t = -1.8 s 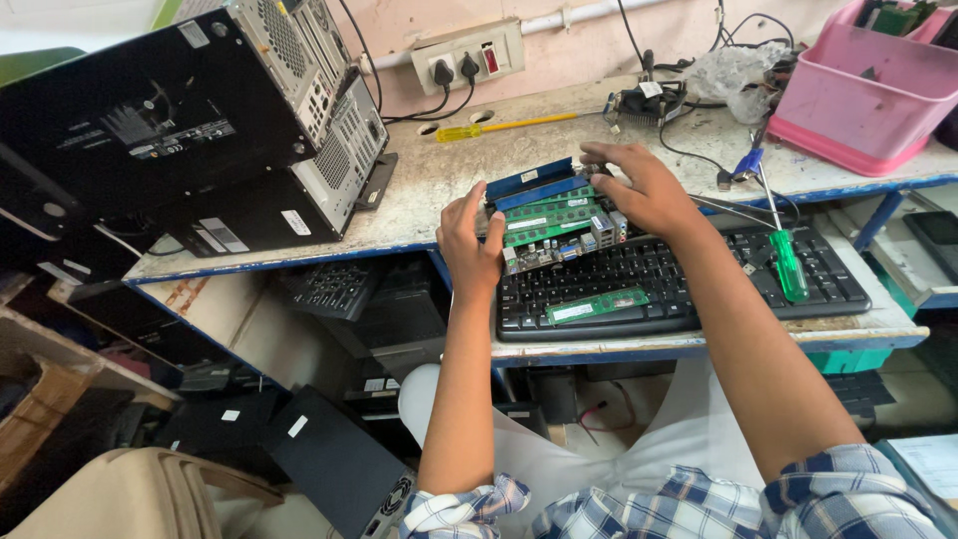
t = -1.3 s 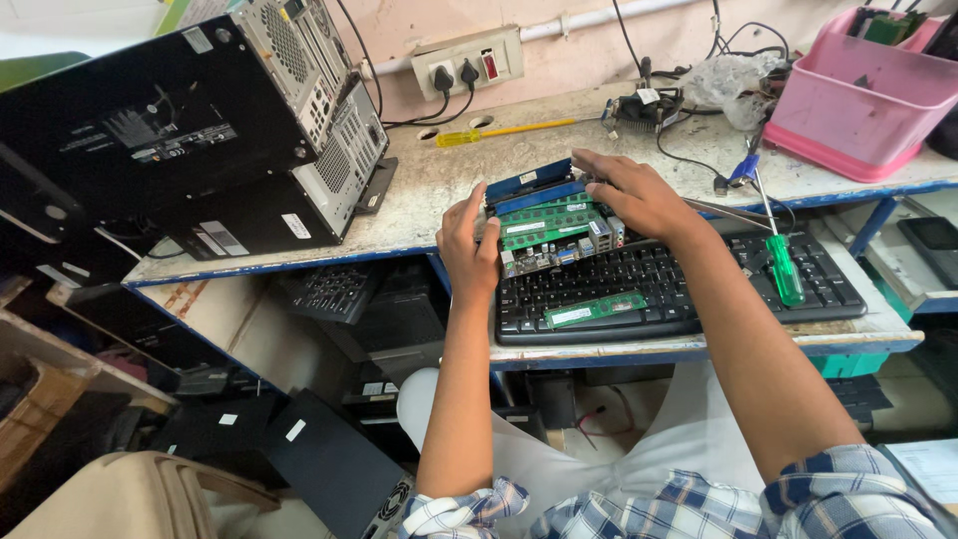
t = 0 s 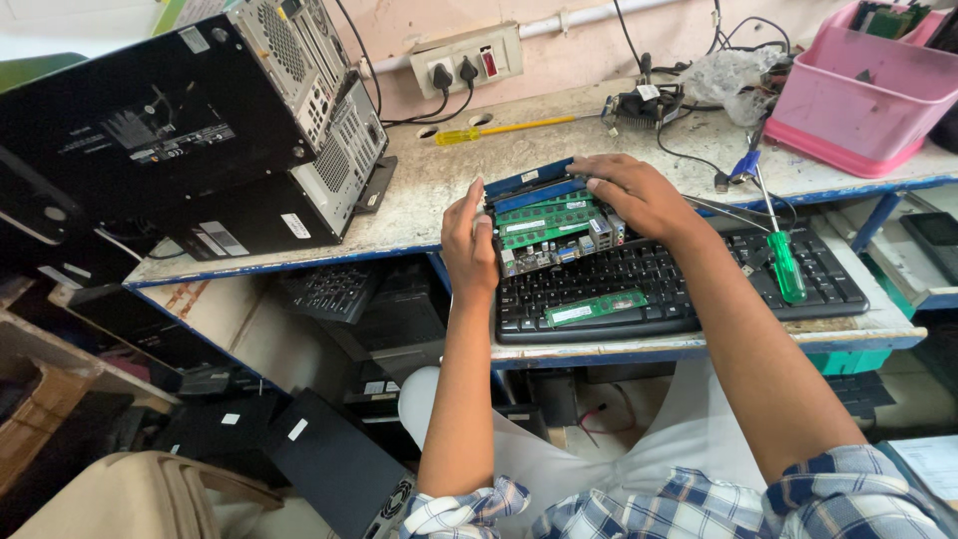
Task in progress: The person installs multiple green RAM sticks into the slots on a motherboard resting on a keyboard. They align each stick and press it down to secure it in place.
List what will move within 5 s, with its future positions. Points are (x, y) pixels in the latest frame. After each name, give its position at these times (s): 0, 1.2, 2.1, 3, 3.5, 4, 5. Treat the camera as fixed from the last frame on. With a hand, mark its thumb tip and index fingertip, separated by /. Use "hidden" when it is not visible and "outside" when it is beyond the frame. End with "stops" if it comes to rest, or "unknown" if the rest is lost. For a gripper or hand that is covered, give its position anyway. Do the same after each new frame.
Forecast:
green RAM stick: hidden hidden hidden hidden (934, 10) outside (548, 189)
left hand: (483, 218)/(479, 182) (490, 220)/(486, 191) (486, 220)/(487, 197) (484, 214)/(492, 207) (485, 215)/(495, 210) (485, 214)/(491, 205) (507, 219)/(506, 194)
right hand: (594, 187)/(573, 168) (593, 182)/(579, 158) (594, 178)/(578, 165) (809, 59)/(830, 13) (885, 29)/(897, 1) outside (598, 173)/(593, 159)

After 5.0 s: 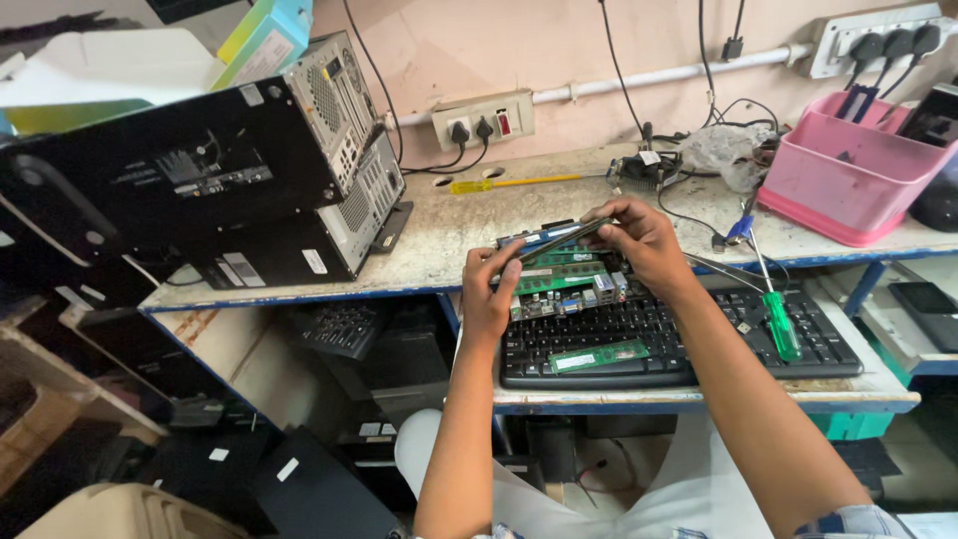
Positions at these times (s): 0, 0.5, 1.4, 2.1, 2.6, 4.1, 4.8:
green RAM stick: (557, 240) (556, 243) (554, 241) (603, 205) (613, 222) (612, 237) (622, 240)
green RAM stick: hidden hidden (551, 257) (513, 232) (509, 233) (513, 236) (518, 235)
left hand: (518, 265)/(518, 242) (519, 263)/(523, 258) (533, 271)/(525, 262) (493, 251)/(493, 249) stops
right hand: (603, 228)/(600, 215) (599, 231)/(597, 215) (601, 235)/(602, 224) (653, 203)/(657, 199) (639, 215)/(640, 210) (621, 253)/(615, 244) (634, 217)/(630, 215)

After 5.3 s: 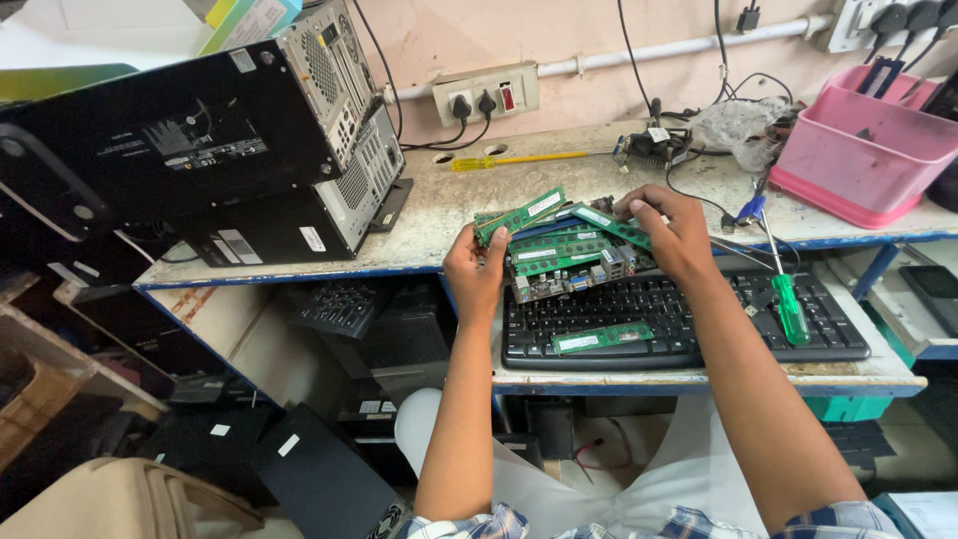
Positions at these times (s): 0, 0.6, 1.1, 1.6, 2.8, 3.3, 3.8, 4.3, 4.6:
green RAM stick: (611, 226) (603, 227) (603, 227) (615, 233) (604, 231) (634, 193) (599, 203) (593, 212) (592, 211)
right hand: (635, 207)/(622, 210) (637, 231)/(624, 216) (633, 233)/(627, 221) (643, 222)/(641, 211) (613, 234)/(612, 211) (638, 182)/(630, 175) (614, 189)/(600, 186) (607, 193)/(600, 196) (598, 207)/(600, 204)

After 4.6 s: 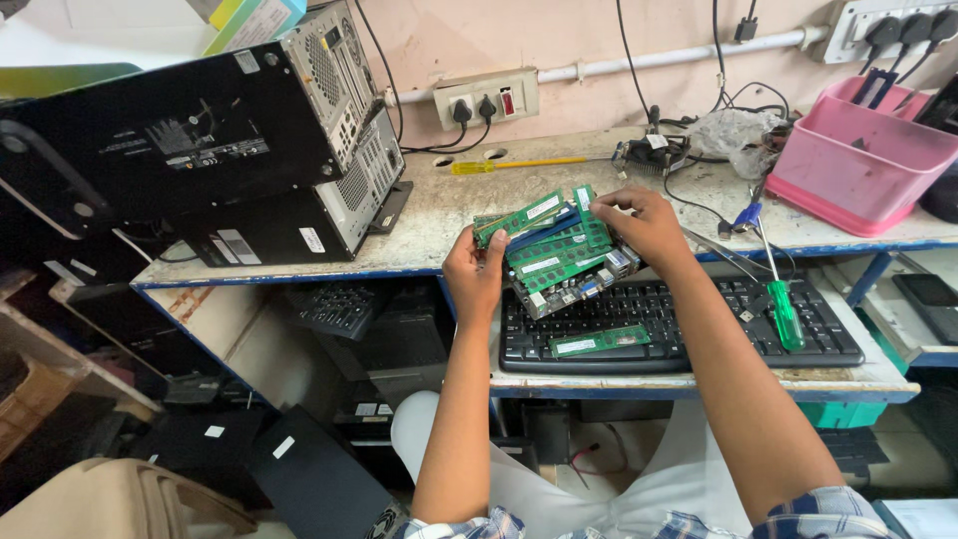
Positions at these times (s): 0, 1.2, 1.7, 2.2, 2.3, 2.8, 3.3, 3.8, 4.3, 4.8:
green RAM stick: (519, 219) (522, 218) (523, 220) (539, 227) (541, 228) (547, 225) (573, 210) (554, 245) stops
green RAM stick: hidden hidden hidden hidden hidden (529, 220) (506, 226) (522, 224) stops
left hand: (503, 232)/(501, 229) (504, 233)/(502, 230) (505, 233)/(502, 229) (518, 241)/(515, 234) (519, 241)/(515, 234) (520, 242)/(511, 232) (495, 230)/(503, 230) stops
right hand: (597, 212)/(599, 210) (597, 225)/(600, 202) (602, 219)/(604, 199) (592, 221)/(588, 200) (592, 223)/(590, 209) (599, 220)/(602, 209) (623, 201)/(621, 201) (603, 230)/(604, 231) (596, 237)/(618, 247) (583, 271)/(612, 249)

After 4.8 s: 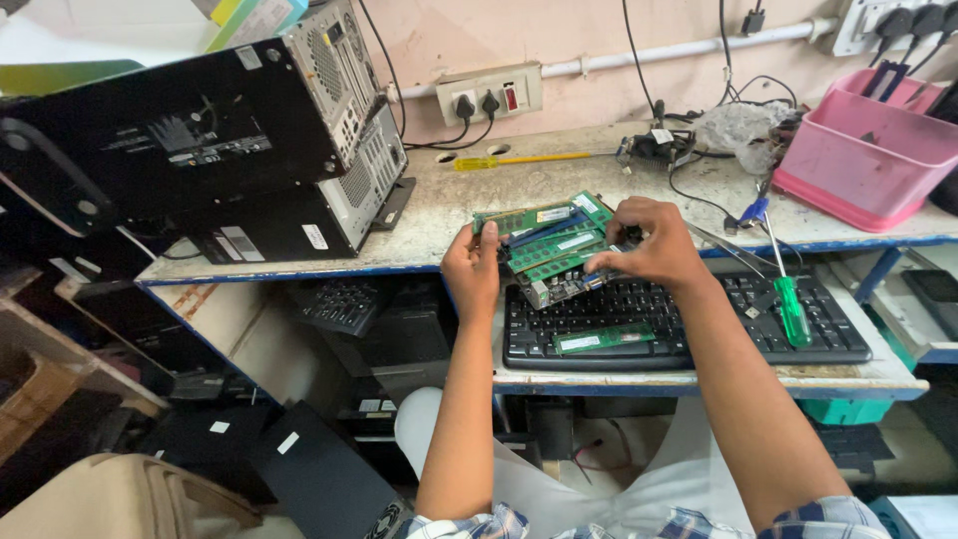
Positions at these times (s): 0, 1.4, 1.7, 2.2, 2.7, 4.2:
motherboard: (569, 255) (568, 230) stops
green RAM stick: (555, 247) (540, 223) (553, 241) (563, 233) (552, 231) (563, 220)
green RAM stick: (525, 219) (588, 189) (589, 187) (570, 199) (560, 207) (588, 195)
left hand: (492, 225)/(496, 224) (499, 228)/(512, 231) (514, 237)/(514, 238) (524, 247)/(525, 242) (519, 243)/(516, 231) (526, 240)/(528, 223)
right hand: (587, 268)/(616, 245) (630, 190)/(628, 182) (634, 190)/(632, 180) (615, 203)/(611, 193) (597, 224)/(594, 203) (613, 205)/(614, 185)

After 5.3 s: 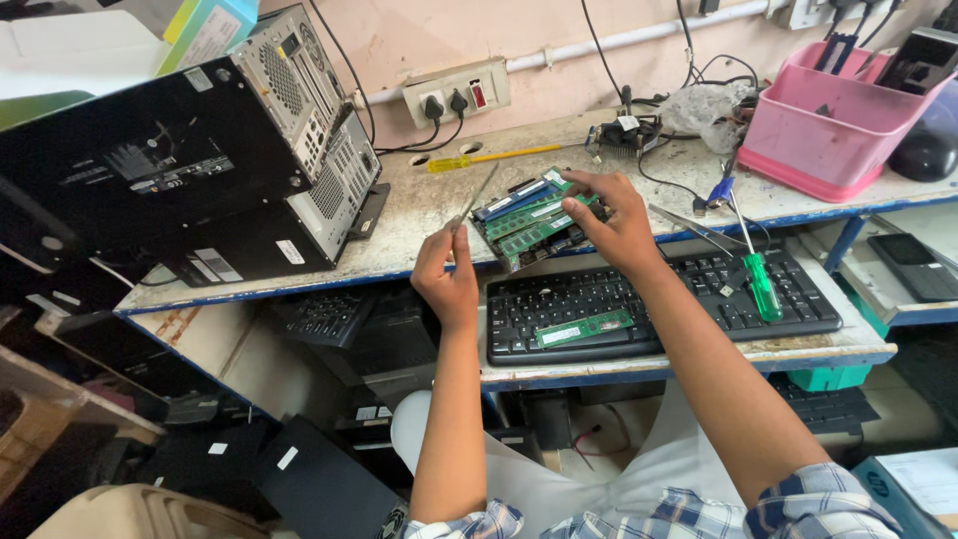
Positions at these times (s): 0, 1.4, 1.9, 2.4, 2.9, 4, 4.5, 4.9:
green RAM stick: (477, 195) (479, 224) stops
left hand: (462, 229)/(457, 223) (481, 243)/(478, 228) (480, 248)/(484, 240) (469, 245)/(477, 234) (468, 244)/(475, 236) (459, 242)/(467, 240) (470, 242)/(473, 234) (469, 240)/(471, 232)
right hand: (564, 204)/(564, 173) (562, 205)/(562, 180) (561, 206)/(561, 184) (555, 210)/(561, 197) (638, 404)/(666, 389) (740, 427)/(746, 413) (664, 306)/(672, 296) (547, 263)/(560, 244)

